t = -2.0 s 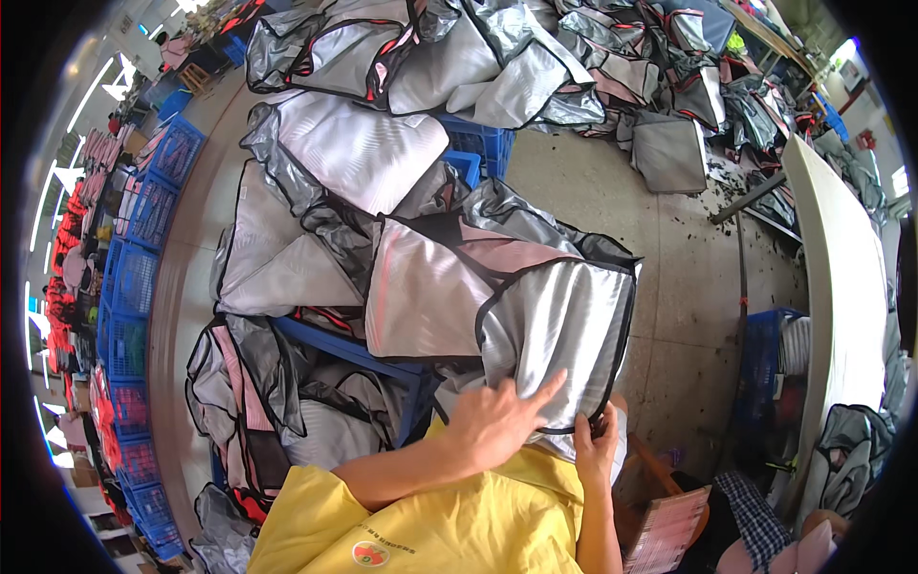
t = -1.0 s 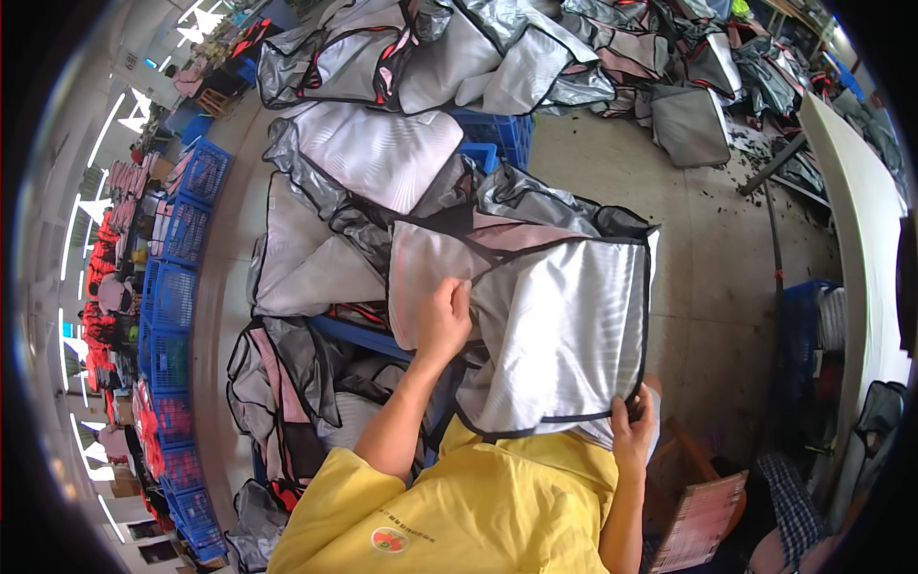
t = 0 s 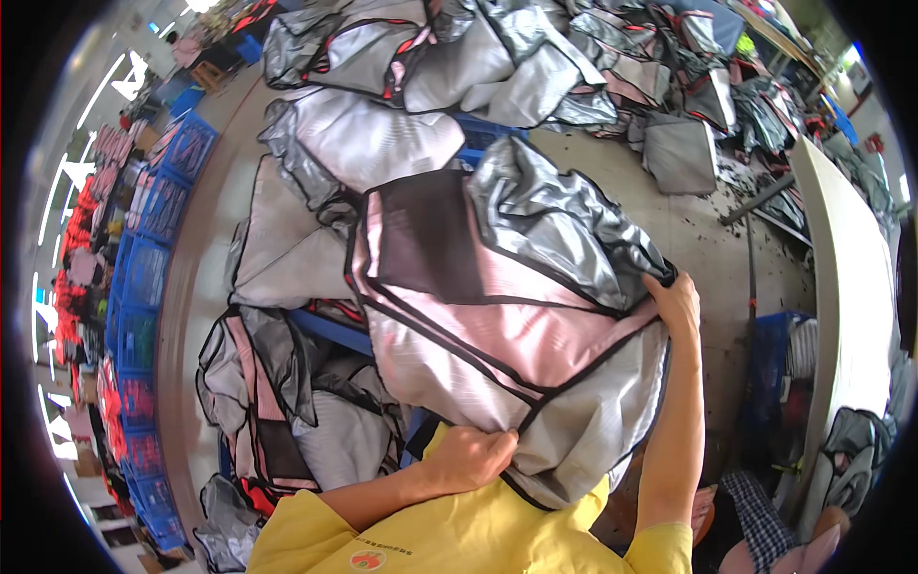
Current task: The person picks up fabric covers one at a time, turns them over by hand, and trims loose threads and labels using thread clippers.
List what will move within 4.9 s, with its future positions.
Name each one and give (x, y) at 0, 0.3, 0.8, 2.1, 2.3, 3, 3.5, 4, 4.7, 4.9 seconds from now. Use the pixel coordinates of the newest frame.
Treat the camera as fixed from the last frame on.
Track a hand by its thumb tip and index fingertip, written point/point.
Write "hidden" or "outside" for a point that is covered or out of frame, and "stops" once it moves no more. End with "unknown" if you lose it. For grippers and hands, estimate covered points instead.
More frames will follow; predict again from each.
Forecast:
silver and pink fabric cover with black trim: (509, 309) (524, 309) (557, 270) (519, 283) (521, 284) (529, 282) (522, 285) (538, 287) (519, 302) (529, 304)
small dark thread clippers: (688, 408) (716, 408) (775, 406) hidden hidden hidden hidden hidden hidden hidden
left hand: (513, 446)/(510, 439) (490, 394)/(486, 363) (382, 313)/(382, 303) (528, 282)/(526, 273) (552, 277)/(553, 271) (562, 337)/(568, 333) (532, 393)/(540, 390) (539, 273)/(524, 240) (510, 336)/(507, 336) (510, 336)/(508, 337)
right hand: (657, 276)/(676, 281) (661, 311)/(664, 313) (755, 365)/(772, 345) (634, 370)/(643, 363) (635, 372)/(644, 366) (643, 382)/(648, 379) (614, 376)/(621, 360) (627, 400)/(629, 395) stops

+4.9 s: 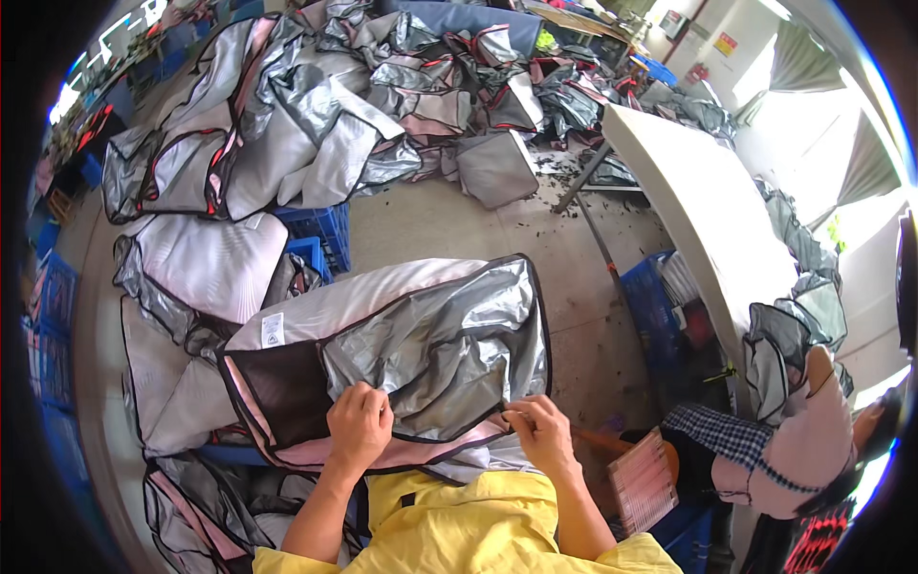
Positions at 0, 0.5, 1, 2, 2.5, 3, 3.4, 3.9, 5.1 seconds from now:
silver and pink fabric cover with black trim: (394, 366) (378, 359) (382, 343) (447, 321) (449, 341) (467, 291) (759, 130) (761, 212) (761, 212)
small dark thread clippers: hidden hidden hidden hidden (530, 385) (532, 409) (530, 418) (533, 417) (553, 412)
left hand: (383, 403)/(380, 405) (414, 432)/(404, 426) (309, 391)/(275, 374) (524, 407)/(509, 387) (368, 367)/(368, 385) (467, 210)/(453, 239) outside (535, 216)/(535, 238) (236, 320)/(244, 336)
right hand: (509, 414)/(511, 406) (415, 405)/(408, 389) (481, 367)/(491, 359) (536, 366)/(539, 363) (531, 374)/(522, 378) (527, 402)/(518, 405) (524, 408)/(517, 410) (529, 410)/(522, 413) (537, 403)/(538, 412)

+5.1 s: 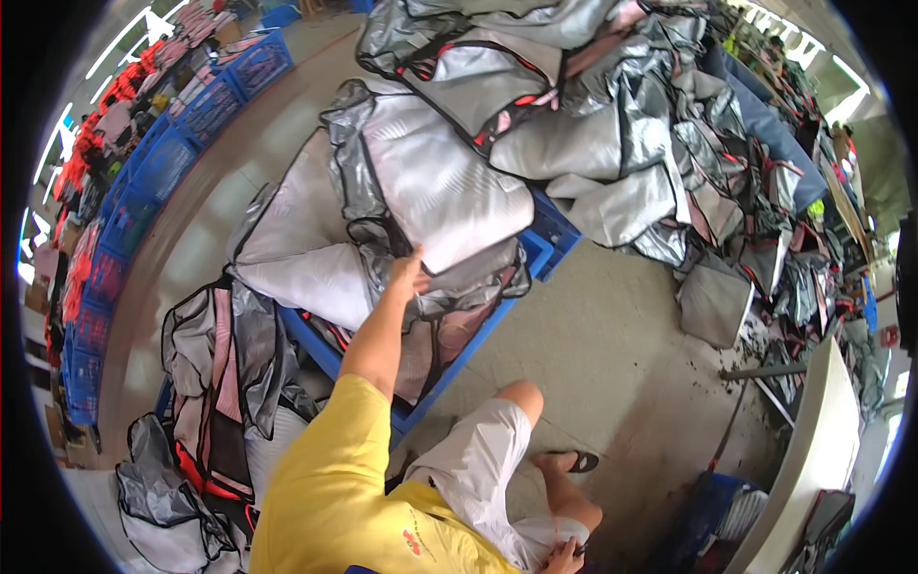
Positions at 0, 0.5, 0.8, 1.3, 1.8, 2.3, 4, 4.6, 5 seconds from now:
white and silver fabric cover with black trim: (435, 187) (431, 188) (446, 183) (415, 247) (362, 330) (367, 327) (507, 542) (609, 540) (611, 554)
small dark thread clippers: (578, 550) (582, 531) (578, 544) (578, 529) (587, 531) (582, 528) hidden hidden hidden
left hand: (422, 246)/(415, 261) (431, 246)/(428, 262) (440, 225)/(435, 245) (385, 313)/(377, 332) (277, 364)/(263, 355) (322, 214)/(317, 236) (350, 447)/(316, 440) (502, 477)/(516, 466) (496, 489)/(504, 477)
right hand: (577, 533)/(569, 539) (577, 518)/(572, 523) (575, 529)/(568, 534) (572, 520)/(567, 525) (584, 518)/(579, 523) (577, 518)/(574, 520) (611, 463)/(617, 473) (508, 507)/(525, 506) (513, 509)/(526, 510)

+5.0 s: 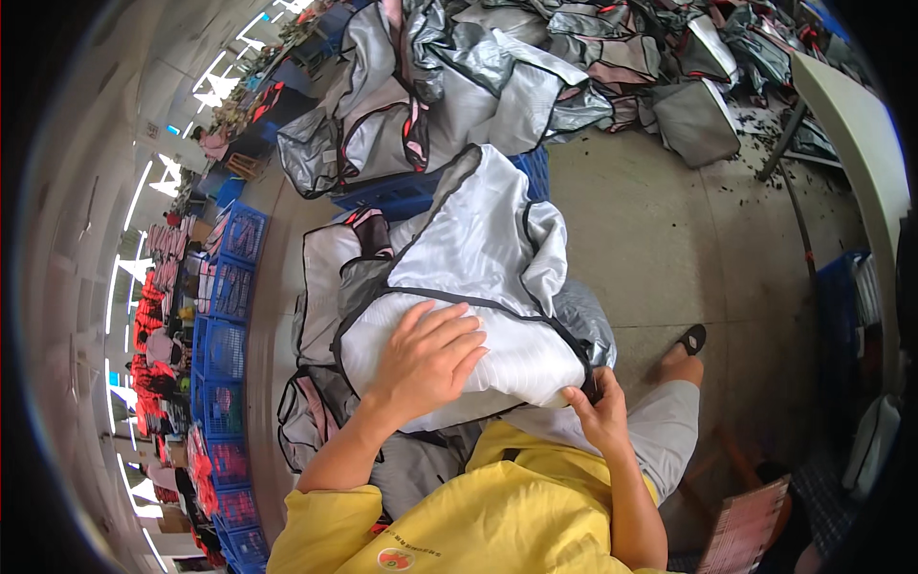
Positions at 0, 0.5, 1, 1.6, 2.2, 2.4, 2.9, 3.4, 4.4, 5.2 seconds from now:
small dark thread clippers: hidden (604, 391) (542, 335) (516, 327) (518, 321) (517, 322) (513, 329) (511, 327) (515, 329) (520, 331)
left hand: (478, 351)/(478, 336) (494, 306)/(483, 306) (495, 302)/(488, 310) (503, 305)/(495, 316) (498, 319)/(494, 313) stops
right hand: (563, 389)/(587, 388) (579, 389)/(602, 377) (529, 330)/(534, 306) (522, 341)/(528, 327) (527, 325)/(532, 322) (529, 320)/(536, 324) (523, 340)/(529, 330) (519, 338)/(524, 328) (521, 342)/(528, 329) (527, 343)/(534, 332)

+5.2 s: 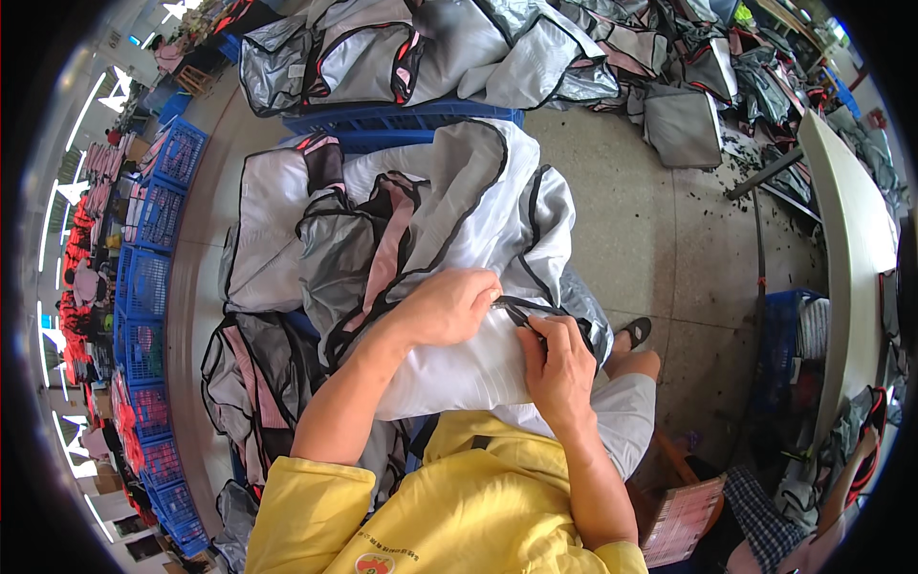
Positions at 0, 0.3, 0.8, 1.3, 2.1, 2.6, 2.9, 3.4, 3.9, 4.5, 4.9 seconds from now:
white and silver fabric cover with black trim: (452, 270) (452, 270) (451, 269) (457, 269) (472, 271) (466, 265) (477, 275) (487, 286) (490, 282) stops
small dark thread clippers: (521, 319) (517, 315) (519, 314) hidden hidden (587, 378) (586, 348) (584, 349) (572, 331) (567, 327) (566, 326)
left hand: (495, 293)/(489, 298) (493, 293)/(489, 298) (494, 291)/(486, 299) (498, 294)/(492, 297) (463, 238)/(466, 241) (556, 315)/(555, 297) (553, 323)/(543, 320) stops
right hand: (526, 333)/(537, 323) (524, 332)/(535, 321) (525, 328)/(533, 320) (579, 330)/(582, 317) (588, 345)/(590, 339) (574, 364)/(572, 360) (588, 337)/(590, 345) (575, 346)/(566, 356) (580, 342)/(582, 329) stops

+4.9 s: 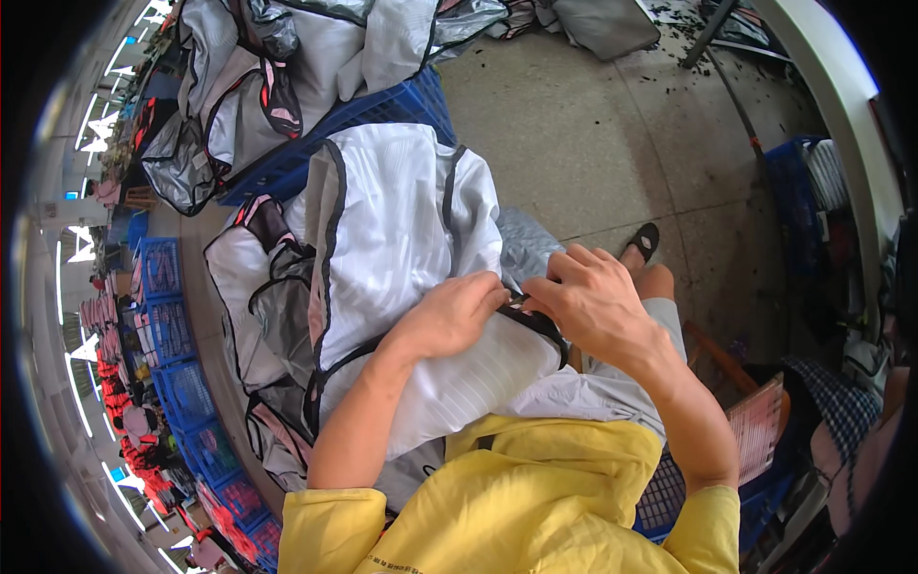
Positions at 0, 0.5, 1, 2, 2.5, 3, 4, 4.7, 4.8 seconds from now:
white and silver fabric cover with black trim: (416, 284) (415, 285) (414, 284) (420, 282) (421, 283) (418, 284) (418, 295) (403, 322) (407, 321)
small dark thread clippers: (519, 298) (517, 297) (533, 292) (528, 326) (525, 324) (555, 328) (554, 378) (536, 426) (539, 425)
right hand: (534, 307)/(545, 299) (533, 306)/(534, 292) (545, 297)/(543, 287) (546, 344)/(554, 322) (540, 342)/(549, 320) (553, 337)/(560, 321) (542, 375)/(540, 357) (541, 415)/(529, 404) (541, 413)/(531, 402)

